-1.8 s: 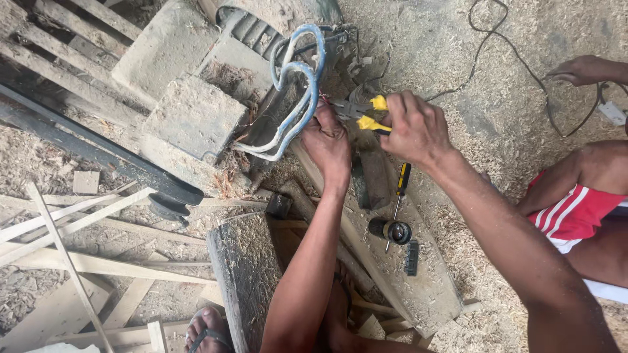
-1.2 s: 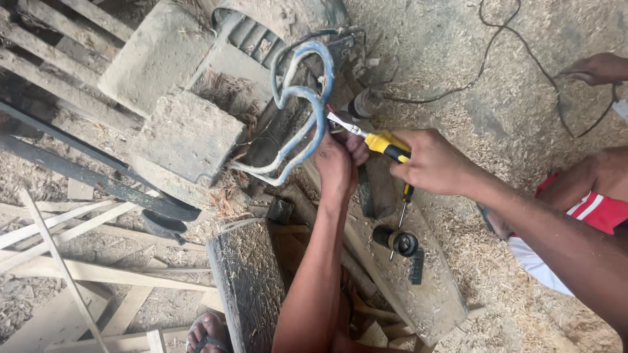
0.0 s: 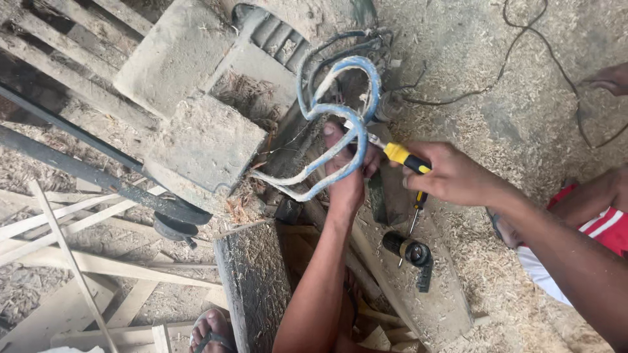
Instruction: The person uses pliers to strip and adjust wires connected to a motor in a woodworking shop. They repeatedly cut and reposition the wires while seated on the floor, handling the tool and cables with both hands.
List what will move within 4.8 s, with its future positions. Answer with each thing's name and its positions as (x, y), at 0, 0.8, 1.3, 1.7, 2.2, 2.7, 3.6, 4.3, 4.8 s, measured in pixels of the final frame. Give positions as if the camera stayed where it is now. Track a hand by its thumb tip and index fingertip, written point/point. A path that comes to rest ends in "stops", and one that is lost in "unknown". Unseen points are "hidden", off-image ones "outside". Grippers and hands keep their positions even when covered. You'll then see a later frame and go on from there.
yellow-handled pliers: (390, 150) (394, 180) (419, 173) (408, 150) (386, 143) (395, 137) (418, 146) (387, 128) (395, 119)
left hand: (326, 128)/(362, 144) (330, 131)/(371, 131) (332, 123)/(366, 122) (331, 129)/(368, 136) (324, 132)/(362, 147) (342, 127)/(366, 131) (327, 124)/(358, 150) (337, 125)/(363, 134) (364, 138)/(376, 131)
right hand: (408, 184)/(398, 168) (412, 193)/(394, 188) (439, 211)/(413, 183) (438, 182)/(430, 176) (413, 174)/(394, 160) (395, 156)/(405, 130) (420, 166)/(424, 144) (398, 147)/(388, 121) (415, 136)/(430, 141)

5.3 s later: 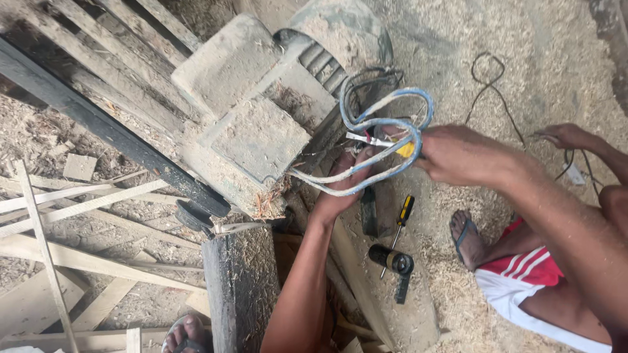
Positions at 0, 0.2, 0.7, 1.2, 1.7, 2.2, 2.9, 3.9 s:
yellow-handled pliers: (394, 146) (399, 145) (401, 147) (396, 143) (397, 151) (432, 197) (404, 235) (380, 184)
left hand: (369, 161)/(372, 155) (372, 158)/(375, 154) (377, 157)/(368, 150) (378, 155)/(358, 141) (377, 163)/(361, 156) (350, 220)/(341, 204) (297, 348)/(276, 348) outside
right hand: (411, 162)/(408, 155) (425, 165)/(390, 128) (416, 173)/(381, 144) (417, 170)/(379, 142) (402, 176)/(388, 156) (442, 217)/(437, 191) (399, 263)/(392, 249) (373, 198)/(377, 193)

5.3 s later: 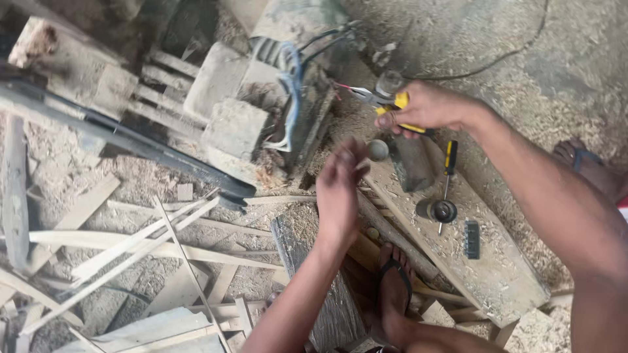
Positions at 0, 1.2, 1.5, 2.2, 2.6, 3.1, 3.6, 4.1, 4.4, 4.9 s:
yellow-handled pliers: (388, 104) (381, 90) (382, 96) (379, 109) (370, 135) (378, 207) (358, 247) (403, 275) (390, 246) (393, 121)
thin red wires: (339, 89) hidden hidden (329, 85) (334, 93) (333, 91) (320, 92) (308, 92) (321, 98) (329, 94)
left hand: (348, 156)/(353, 140) (340, 95)/(335, 73) (333, 93)/(336, 82) (332, 108)/(341, 88) (340, 119)/(346, 109) (371, 173)/(375, 160) (333, 105)/(328, 106) (309, 103)/(306, 114) (320, 108)/(315, 99) (323, 109)/(338, 115)
right hand: (379, 125)/(387, 126) (377, 114)/(384, 115) (380, 115)/(385, 122) (375, 131)/(387, 129) (362, 153)/(367, 162) (363, 221)/(364, 220) (354, 264)/(350, 253) (395, 292)/(383, 287) (390, 266)/(378, 254) (394, 142)/(385, 120)

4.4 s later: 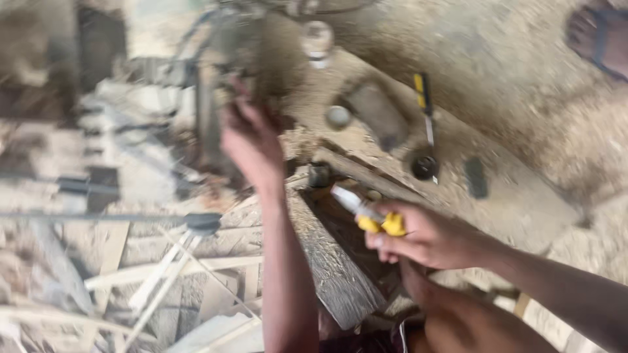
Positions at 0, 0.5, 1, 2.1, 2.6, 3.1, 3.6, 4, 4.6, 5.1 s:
yellow-handled pliers: (374, 219) (335, 78) (322, 88) (345, 63) (336, 82) (329, 113) (365, 128) (333, 105) (321, 103) (326, 98)
thin red wires: (238, 88) (248, 79) (257, 80) hidden hidden (263, 69) (256, 76) (250, 83) stops
left hand: (242, 100)/(238, 90) (250, 98)/(270, 97) (259, 99)/(283, 97) (283, 107)/(284, 95) (274, 105)/(281, 93) (289, 113)/(286, 94) (279, 104)/(268, 95) (258, 102)/(267, 98) (247, 107)/(265, 106) (255, 104)/(270, 105)
right hand: (376, 241)/(365, 229) (344, 102)/(327, 79) (337, 100)/(308, 61) (353, 85)/(328, 60) (337, 108)/(330, 86) (326, 138)/(325, 137) (362, 151)/(358, 137) (330, 130)/(327, 115) (325, 123)/(306, 98) (326, 123)/(308, 99)

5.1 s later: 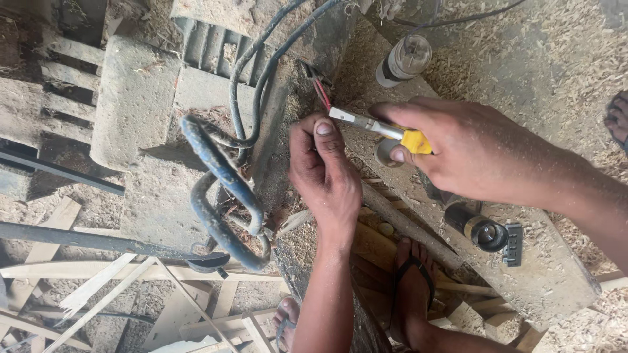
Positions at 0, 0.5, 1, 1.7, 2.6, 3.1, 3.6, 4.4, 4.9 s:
yellow-handled pliers: (398, 134) (398, 140) (395, 138) (396, 138) (398, 133) (396, 132) (399, 124) (396, 122) (437, 272)
left hand: (322, 126)/(335, 128) (313, 128)/(328, 132) (314, 127)/(328, 132) (318, 127)/(329, 132) (319, 128)/(328, 135) (317, 128)/(328, 133) (324, 128)/(330, 134) (328, 125)/(343, 130) (330, 175)/(341, 153)
right hand: (392, 163)/(373, 127) (394, 171)/(380, 138) (385, 169)/(375, 135) (393, 176)/(375, 136) (392, 168)/(381, 144) (393, 174)/(376, 143) (405, 165)/(386, 129) (399, 131)/(384, 101) (408, 287)/(392, 266)

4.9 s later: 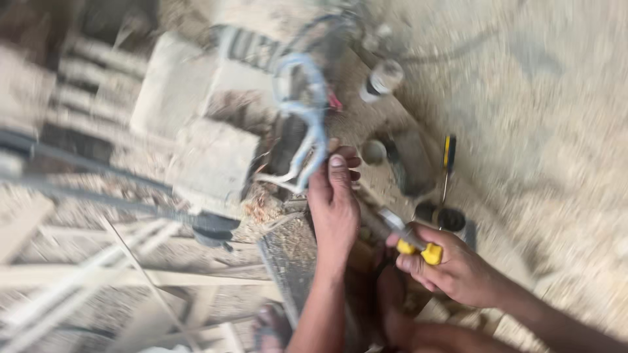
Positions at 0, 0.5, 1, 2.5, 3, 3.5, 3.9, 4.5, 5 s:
yellow-handled pliers: (412, 241) (433, 211) (382, 82) hidden hidden (368, 48) (389, 135) (387, 116) (390, 106)
thin red wires: (335, 101) (329, 95) (338, 86) hidden hidden hidden (351, 83) (347, 78) (345, 78)
left hand: (330, 158)/(337, 144) (330, 112)/(340, 107) (344, 104)/(351, 95) unknown
right hand: (390, 255)/(376, 241) (420, 233)/(410, 210) (357, 105)/(363, 71) unknown

